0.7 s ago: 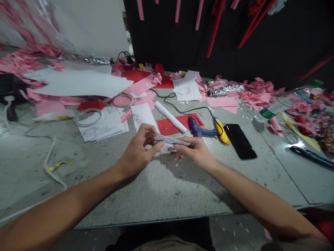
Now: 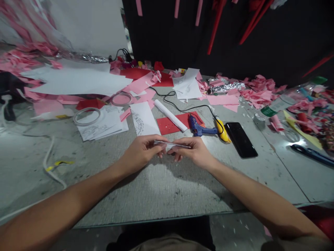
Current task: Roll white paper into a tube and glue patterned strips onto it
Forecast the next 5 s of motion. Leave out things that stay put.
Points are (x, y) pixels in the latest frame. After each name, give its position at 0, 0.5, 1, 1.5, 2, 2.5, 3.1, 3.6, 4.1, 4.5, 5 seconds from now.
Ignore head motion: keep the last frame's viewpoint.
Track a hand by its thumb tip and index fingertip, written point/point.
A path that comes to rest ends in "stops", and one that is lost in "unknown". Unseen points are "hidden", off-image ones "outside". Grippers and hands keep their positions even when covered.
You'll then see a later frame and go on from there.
left hand: (166, 146)/(170, 144) (169, 145)/(168, 149) (168, 147)/(169, 148) (168, 143)/(168, 148) (168, 142)/(170, 141) (166, 141)/(169, 141) (169, 144)/(171, 148) (169, 145)/(170, 150) (169, 150)/(171, 143) (170, 146)/(171, 148) (170, 146)/(170, 151)
right hand: (172, 151)/(169, 148) (173, 149)/(172, 151) (172, 149)/(170, 150) (173, 144)/(171, 147) (176, 145)/(170, 139) (174, 143)/(170, 141) (173, 145)/(170, 145) (172, 145)/(170, 148) stops

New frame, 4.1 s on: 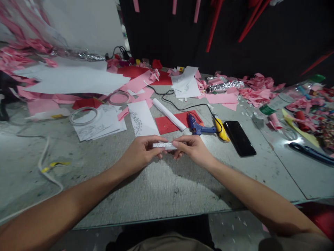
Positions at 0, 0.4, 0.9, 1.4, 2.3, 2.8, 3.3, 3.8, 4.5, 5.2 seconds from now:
left hand: (167, 149)/(169, 142) (169, 146)/(170, 147) (169, 145)/(169, 151) (166, 144)/(166, 151) (164, 150)/(167, 148) (159, 151)/(167, 155) (162, 151)/(167, 154) (165, 151)/(168, 150) (165, 153)/(167, 153) (165, 149)/(168, 148)
right hand: (171, 143)/(169, 147) (171, 143)/(170, 147) (172, 144)/(170, 148) (171, 145)/(171, 149) (172, 144)/(171, 148) (172, 146)/(170, 151) (170, 146)/(169, 150) (172, 149)/(167, 147) stops

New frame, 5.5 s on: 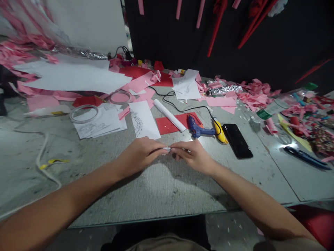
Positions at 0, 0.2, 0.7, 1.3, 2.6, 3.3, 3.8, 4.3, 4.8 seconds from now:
patterned white paper strip: (169, 149) (169, 150) (168, 152) (168, 150) (168, 153) (170, 152) (167, 166) stops
left hand: (167, 150)/(166, 152) (167, 152)/(165, 155) (167, 152)/(167, 157) (165, 150)/(166, 154) (166, 152)/(164, 157) (169, 157)/(168, 162) (174, 160)/(169, 173) stops
right hand: (171, 151)/(167, 151) (170, 153)/(167, 153) (171, 153)/(168, 156) (172, 152)/(170, 156) (170, 154)/(170, 159) (172, 149)/(172, 151) (169, 153)/(164, 154) (169, 155)/(162, 152) (169, 156)/(160, 153)

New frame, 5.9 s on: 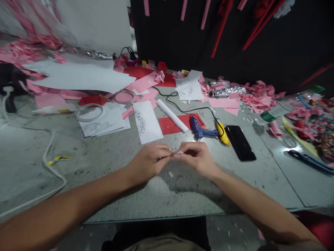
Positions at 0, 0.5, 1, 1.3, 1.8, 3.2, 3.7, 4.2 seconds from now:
patterned white paper strip: (173, 155) (174, 155) (174, 152) (177, 154) (176, 151) (179, 151) (182, 152) (183, 146)
left hand: (175, 156)/(171, 167) (176, 159)/(174, 167) (174, 156)/(175, 160) (174, 157)/(173, 163) (174, 155)/(172, 162) (173, 155)/(173, 161) (174, 159)/(172, 168) (173, 153)/(171, 162)
right hand: (174, 158)/(176, 160) (173, 157)/(176, 160) (175, 153)/(178, 156) (175, 155)/(181, 158) (173, 153)/(176, 154) (173, 155)/(176, 157) (175, 158)/(184, 161) (176, 151)/(181, 153)

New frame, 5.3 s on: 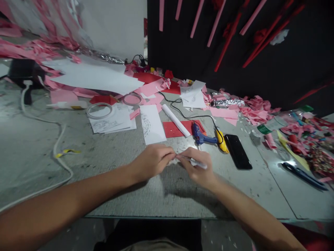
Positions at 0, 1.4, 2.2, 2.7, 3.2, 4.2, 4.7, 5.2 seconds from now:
patterned white paper strip: (190, 161) (175, 152) (179, 170) (179, 167) (174, 160) (171, 148) (197, 136) (218, 125)
left hand: (174, 156)/(170, 165) (172, 149)/(171, 156) (176, 159)/(187, 151) (174, 156)/(187, 156) (175, 155)/(183, 151) (174, 148)/(173, 152) (174, 141)/(176, 135) (190, 136)/(193, 134)
right hand: (177, 158)/(178, 160) (178, 160)/(178, 163) (171, 160)/(172, 174) (171, 165)/(171, 177) (171, 161)/(170, 170) (174, 156)/(172, 161) (195, 133)/(193, 138) (215, 122)/(210, 123)

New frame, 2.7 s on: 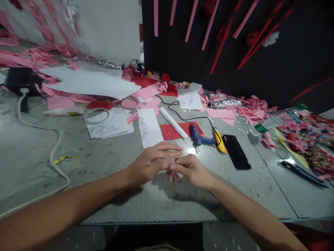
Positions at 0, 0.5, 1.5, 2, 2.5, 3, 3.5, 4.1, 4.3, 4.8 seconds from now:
patterned white paper strip: (176, 169) (172, 163) (168, 151) (194, 137) (215, 127) (209, 130) (213, 130) (198, 144) (193, 147) (180, 149)
rolled white paper tube: (173, 123) (173, 123) (173, 123) (173, 123) (178, 125) (179, 159) (169, 154) (162, 147) (160, 145) (150, 147)
left hand: (171, 159)/(184, 158) (173, 158)/(181, 154) (171, 151)/(171, 154) (172, 143)/(173, 137) (187, 138)/(190, 136) (187, 172)/(198, 163) (184, 167)/(191, 155) (178, 156)/(183, 152) (176, 153)/(181, 151) (177, 153)/(176, 148)
right hand: (169, 168)/(169, 180) (169, 164)/(168, 173) (171, 159)/(170, 163) (192, 135)/(191, 140) (212, 123)/(207, 124) (205, 128)/(201, 127) (209, 133)/(215, 136) (193, 146)/(194, 148) (196, 147)/(188, 154) (181, 151)/(186, 162)

